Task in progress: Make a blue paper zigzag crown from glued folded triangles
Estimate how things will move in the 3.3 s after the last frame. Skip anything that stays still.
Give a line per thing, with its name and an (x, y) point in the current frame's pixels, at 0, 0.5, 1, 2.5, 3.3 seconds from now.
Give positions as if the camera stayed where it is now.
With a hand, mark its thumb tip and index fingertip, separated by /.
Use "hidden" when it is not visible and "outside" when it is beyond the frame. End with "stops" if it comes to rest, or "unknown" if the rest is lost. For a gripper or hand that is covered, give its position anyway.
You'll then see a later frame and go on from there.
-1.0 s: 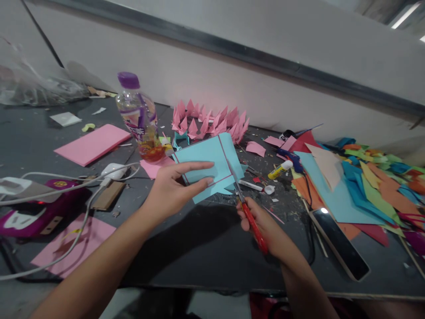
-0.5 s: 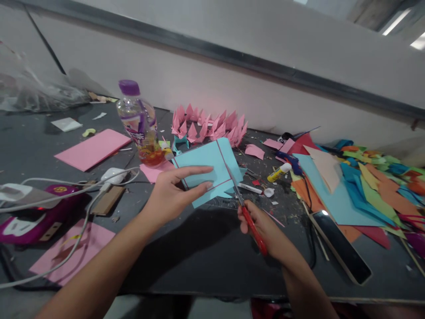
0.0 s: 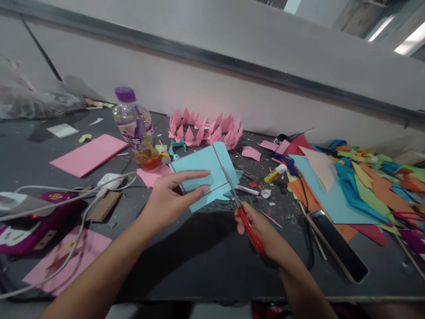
light blue paper stack with ruled lines: (205, 175) (206, 175) (205, 175) (212, 185) (214, 188)
left hand: (207, 189)/(209, 176) (208, 189)/(209, 177) (208, 190)/(209, 177) (215, 198)/(217, 185) (218, 201)/(220, 189)

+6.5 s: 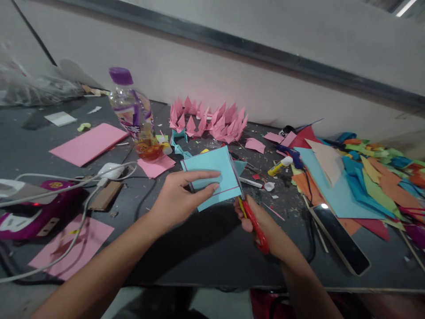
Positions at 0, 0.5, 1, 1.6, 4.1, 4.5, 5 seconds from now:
red and yellow handled scissors: (244, 203) (244, 201) (244, 201) (246, 202) hidden (244, 202) (252, 197)
right hand: (244, 197)/(230, 215) (237, 207)/(233, 211) stops

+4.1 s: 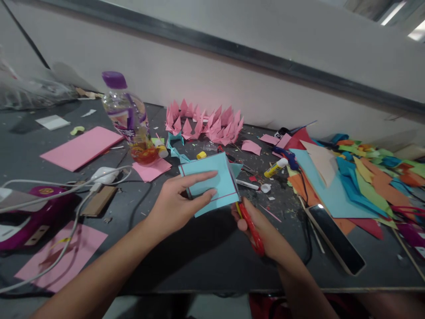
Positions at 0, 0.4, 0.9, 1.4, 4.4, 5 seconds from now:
red and yellow handled scissors: hidden (240, 204) (248, 199) (260, 194) (239, 208) (239, 208)
light blue paper stack with ruled lines: (209, 183) (209, 184) (211, 186) (214, 191) (200, 171) (200, 171)
left hand: (212, 190)/(215, 175) (212, 191)/(214, 175) (214, 193)/(216, 178) (219, 197)/(223, 184) (208, 182)/(206, 168) (207, 182)/(207, 168)

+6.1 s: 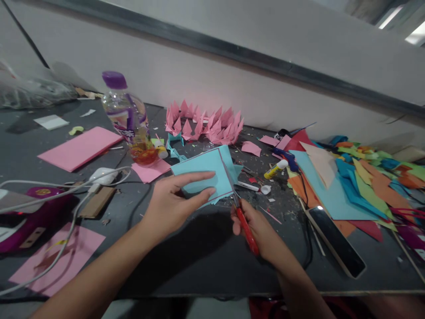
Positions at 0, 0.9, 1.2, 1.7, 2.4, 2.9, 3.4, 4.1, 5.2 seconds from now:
light blue paper stack with ruled lines: (204, 176) (209, 184) (209, 184) (208, 185) (207, 182) (209, 185) (210, 187) (208, 183) (204, 180)
left hand: (211, 189)/(213, 176) (214, 195)/(216, 184) (215, 196)/(217, 186) (216, 196)/(217, 183) (214, 194)/(215, 180) (215, 196)/(219, 182) (216, 197)/(221, 184) (214, 195)/(217, 176) (211, 191)/(214, 173)
right hand: (232, 219)/(233, 220) (232, 218)/(231, 216) (233, 216)/(231, 215) (235, 210)/(232, 219) (239, 199)/(230, 221) (230, 217)/(228, 217) unknown

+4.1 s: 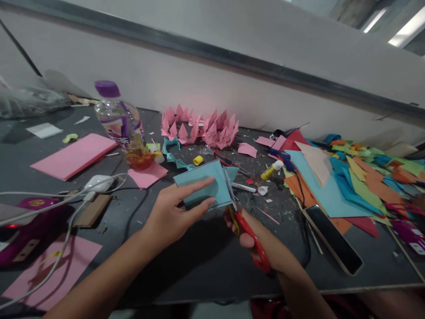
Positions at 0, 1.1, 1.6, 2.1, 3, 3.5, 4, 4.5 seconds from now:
red and yellow handled scissors: (238, 215) hidden (237, 211) (236, 211) (237, 209) (241, 205) (270, 194) (268, 196)
light blue paper stack with ruled lines: (204, 187) (200, 184) (200, 184) (200, 184) (204, 190) (206, 192) (218, 199) (218, 218)
left hand: (210, 199)/(213, 180) (207, 195)/(209, 177) (208, 195)/(209, 177) (207, 196)/(209, 176) (213, 201)/(216, 182) (213, 202)/(216, 185) (225, 211)/(227, 189) (219, 227)/(227, 223)

